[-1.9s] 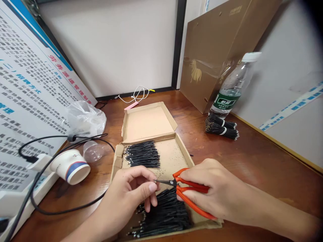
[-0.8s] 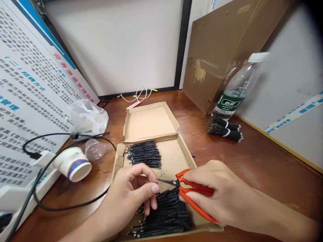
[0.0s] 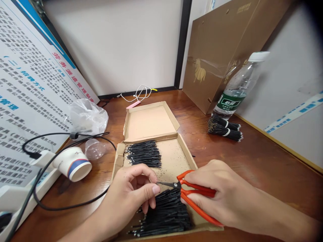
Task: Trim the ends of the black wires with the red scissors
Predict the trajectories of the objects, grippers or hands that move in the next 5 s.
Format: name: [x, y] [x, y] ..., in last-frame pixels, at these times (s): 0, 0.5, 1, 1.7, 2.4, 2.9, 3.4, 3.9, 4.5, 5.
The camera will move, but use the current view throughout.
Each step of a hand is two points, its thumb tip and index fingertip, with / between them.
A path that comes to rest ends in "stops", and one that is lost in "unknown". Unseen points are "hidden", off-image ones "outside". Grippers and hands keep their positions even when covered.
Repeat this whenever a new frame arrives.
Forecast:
red-handled scissors: [190, 190] [190, 191] [190, 190] [189, 190] [189, 190] [189, 189] [189, 189] [188, 190] [186, 188] [189, 176]
short black wire: [156, 184] [156, 184] [156, 183] [156, 183] [155, 182] [155, 182] [155, 183] [155, 184] [154, 183] [149, 177]
left hand: [164, 186]/[156, 188] [161, 185]/[156, 186] [161, 184]/[157, 187] [162, 184]/[156, 187] [162, 184]/[156, 185] [162, 185]/[155, 185] [163, 184]/[154, 185] [164, 185]/[153, 187] [164, 186]/[152, 187] [149, 175]/[151, 181]
right hand: [188, 189]/[203, 205] [187, 189]/[198, 203] [187, 188]/[193, 199] [188, 189]/[189, 198] [186, 189]/[190, 198] [185, 190]/[192, 200] [185, 188]/[195, 200] [186, 190]/[195, 202] [184, 188]/[198, 202] [185, 173]/[183, 178]

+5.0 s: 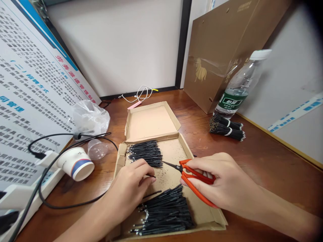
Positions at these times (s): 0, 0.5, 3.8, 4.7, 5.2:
red-handled scissors: [191, 175] [191, 174] hidden [191, 186] [191, 187]
left hand: [151, 174]/[153, 180] [152, 175]/[158, 181] [157, 178]/[164, 187] stops

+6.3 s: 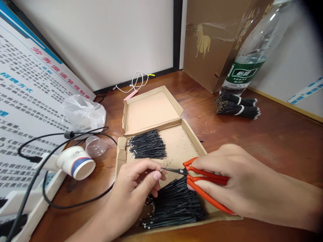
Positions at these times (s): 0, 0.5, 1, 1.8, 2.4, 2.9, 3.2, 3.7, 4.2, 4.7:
red-handled scissors: [197, 177] [198, 178] [197, 179] [196, 179] [195, 174] [196, 164] [197, 159] [198, 156] [199, 160] [199, 174]
short black wire: [160, 170] [160, 170] [161, 171] [160, 171] [159, 172] [153, 169] hidden hidden hidden hidden
short black wire: hidden hidden hidden hidden hidden hidden hidden hidden [167, 175] [161, 169]
left hand: [161, 170]/[166, 178] [161, 170]/[163, 178] [162, 171]/[162, 179] [163, 174]/[161, 179] [163, 173]/[160, 179] [153, 168]/[155, 173] [152, 165]/[156, 171] [165, 187]/[168, 190] [161, 177]/[162, 186] [161, 169]/[163, 186]

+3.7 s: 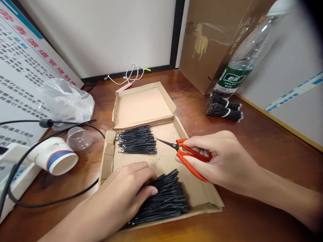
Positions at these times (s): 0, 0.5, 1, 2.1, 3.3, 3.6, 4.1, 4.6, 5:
red-handled scissors: [187, 153] [188, 157] [186, 171] [185, 173] [186, 169] [185, 174] stops
short black wire: hidden [155, 171] [150, 165] [149, 166] [144, 165] [147, 168] stops
left hand: [152, 183]/[155, 186] [149, 174]/[149, 183] [150, 165]/[150, 183] [148, 169]/[152, 186] [146, 165]/[149, 168] [147, 168]/[151, 175] stops
right hand: [181, 152]/[181, 154] [180, 157]/[183, 160] [180, 170]/[183, 177] [181, 172]/[196, 185] [180, 175]/[205, 181] [180, 173]/[200, 185] [184, 174]/[198, 187] [183, 174]/[196, 187] [182, 171]/[198, 187]

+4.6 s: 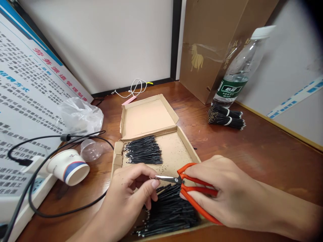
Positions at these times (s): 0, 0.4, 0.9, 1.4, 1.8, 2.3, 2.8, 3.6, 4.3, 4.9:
red-handled scissors: [192, 186] [192, 184] [192, 171] [192, 169] [191, 169] [192, 170] [192, 175] [193, 181] [192, 183] [193, 183]
short black wire: hidden hidden hidden hidden [139, 171] [159, 179] [157, 174] [156, 173] [157, 177] [158, 178]
left hand: [158, 179]/[159, 186] [157, 179]/[158, 185] [147, 172]/[158, 171] [151, 176]/[160, 180] [156, 195]/[158, 203] [153, 179]/[155, 187] [152, 175]/[155, 184] [155, 174]/[161, 179] [157, 179]/[164, 190] [156, 179]/[160, 197]
right hand: [190, 183]/[203, 197] [189, 180]/[205, 196] [190, 166]/[187, 173] [190, 166]/[189, 172] [190, 167]/[187, 171] [190, 168]/[191, 174] [187, 173]/[197, 184] [184, 180]/[195, 189] [188, 181]/[200, 196] [187, 182]/[202, 195]

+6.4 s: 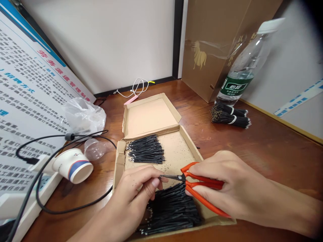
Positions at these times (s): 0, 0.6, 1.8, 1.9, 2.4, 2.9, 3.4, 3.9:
left hand: [158, 178]/[163, 195] [158, 177]/[163, 189] [159, 177]/[162, 189] [159, 177]/[162, 188] [161, 176]/[162, 186] [161, 180]/[160, 187] [162, 180]/[157, 189] [162, 180]/[157, 188]
right hand: [193, 181]/[208, 194] [190, 182]/[201, 194] [192, 184]/[204, 198] [192, 184]/[204, 197] [191, 180]/[201, 192] [191, 185]/[203, 197] stops

